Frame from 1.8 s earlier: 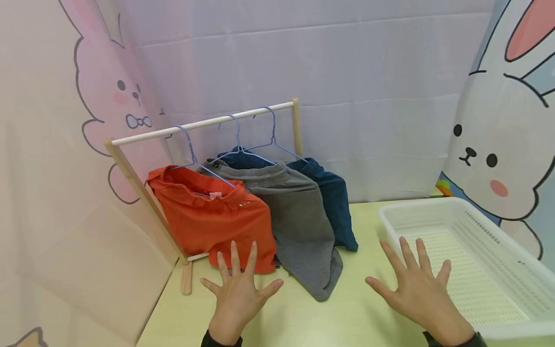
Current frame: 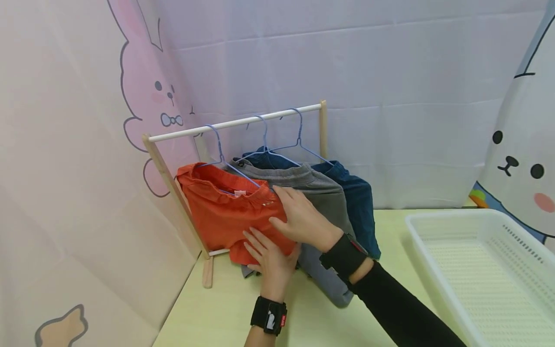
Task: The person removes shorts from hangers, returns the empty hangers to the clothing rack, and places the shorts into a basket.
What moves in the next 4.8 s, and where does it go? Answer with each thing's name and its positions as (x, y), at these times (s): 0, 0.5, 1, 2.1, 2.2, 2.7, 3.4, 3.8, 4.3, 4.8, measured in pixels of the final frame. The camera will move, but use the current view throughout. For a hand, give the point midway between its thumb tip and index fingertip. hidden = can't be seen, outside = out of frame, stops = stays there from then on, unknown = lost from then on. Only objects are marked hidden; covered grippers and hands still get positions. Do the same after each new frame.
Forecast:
orange shorts: (234, 214) (229, 211) (222, 211) (229, 206) (229, 206) (248, 211) (289, 225) (296, 236) (316, 248) (330, 265)
blue wire hanger: (223, 163) (222, 163) (220, 164) (223, 151) (223, 151) (238, 154) (263, 155) (276, 170) (296, 180) (317, 199)
left hand: (274, 234) (274, 225) (278, 219) (279, 214) (281, 215) (296, 228) (262, 223) (238, 211) (248, 207) (272, 223)
right hand: (271, 203) (260, 198) (257, 205) (262, 196) (264, 196) (284, 192) (316, 198) (335, 205) (362, 215) (383, 226)

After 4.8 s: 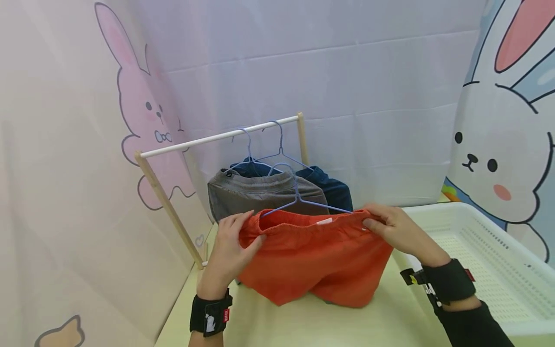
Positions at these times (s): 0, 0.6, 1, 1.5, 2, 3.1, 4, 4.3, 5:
blue wire hanger: (298, 200) (307, 215) (310, 214) (305, 213) (296, 210) stops
left hand: (258, 225) (271, 241) (272, 244) (274, 240) (281, 227) (295, 216) stops
right hand: (359, 221) (369, 232) (371, 234) (365, 232) (354, 228) (359, 223) (376, 228) (379, 238) (378, 257)

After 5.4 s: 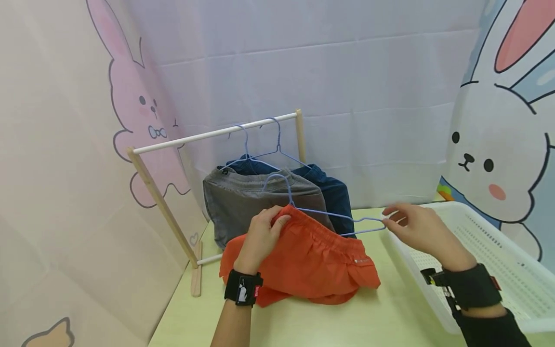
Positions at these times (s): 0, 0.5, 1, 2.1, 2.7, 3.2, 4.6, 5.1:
orange shorts: (304, 260) (305, 261) (305, 262) (309, 270) (308, 271) (311, 271) (298, 286) (285, 288)
blue wire hanger: (294, 207) (297, 207) (299, 209) (339, 200) (382, 191) (386, 184) (244, 160) (212, 157)
left hand: (289, 216) (293, 218) (294, 218) (283, 222) (279, 224) (283, 229) (327, 281) (325, 282)
right hand: (380, 221) (335, 214) (332, 224) (373, 215) (414, 213) (419, 208) (280, 172) (241, 169)

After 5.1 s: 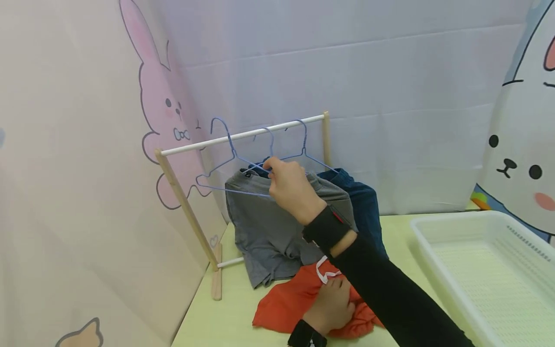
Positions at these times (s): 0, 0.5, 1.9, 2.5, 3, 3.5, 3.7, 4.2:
orange shorts: (308, 297) (305, 297) (325, 294) (321, 293) (331, 300) (330, 301) (334, 301) (341, 303)
blue wire hanger: (236, 159) (233, 171) (230, 178) stops
left hand: (352, 292) (355, 293) (353, 293) (347, 281) (316, 291) (305, 296) (312, 298) (338, 302)
right hand: (268, 172) (260, 182) (342, 193) (351, 265) (350, 285) (352, 292) (351, 294) (345, 308)

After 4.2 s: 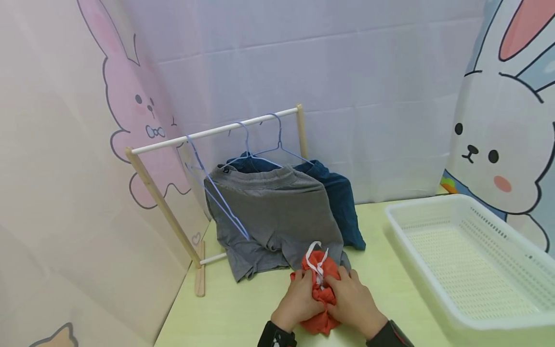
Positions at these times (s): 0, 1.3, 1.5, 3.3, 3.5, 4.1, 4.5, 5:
orange shorts: (321, 291) (446, 219) (500, 224) (510, 301) (493, 292) stops
left hand: (318, 290) (420, 236) (463, 243) (474, 286) (452, 263) (328, 205) (308, 211) (309, 212)
right hand: (325, 295) (423, 239) (465, 244) (495, 269) (477, 239) (357, 180) (320, 177) (299, 181)

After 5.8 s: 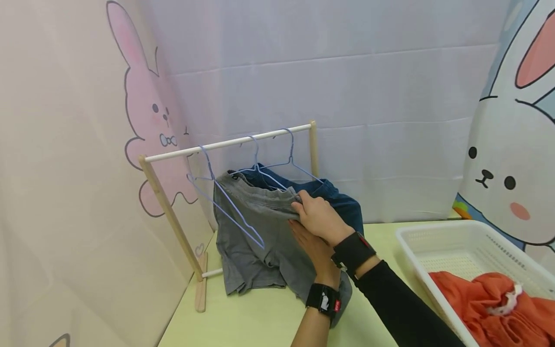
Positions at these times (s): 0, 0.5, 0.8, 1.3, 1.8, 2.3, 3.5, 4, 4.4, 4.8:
gray shorts: (271, 229) (269, 231) (271, 227) (279, 223) (299, 228) (337, 241) (385, 286) (380, 290) (377, 296) (364, 297)
blue wire hanger: (257, 171) (256, 171) (259, 165) (267, 156) (287, 150) (318, 153) (360, 207) (351, 214) (343, 219) (326, 224)
left hand: (309, 221) (306, 228) (310, 227) (320, 222) (348, 230) (340, 229) (307, 232) (291, 253) (296, 254) (307, 246)
right hand: (295, 206) (298, 204) (303, 199) (319, 191) (344, 189) (379, 192) (435, 235) (421, 233) (412, 236) (395, 239)

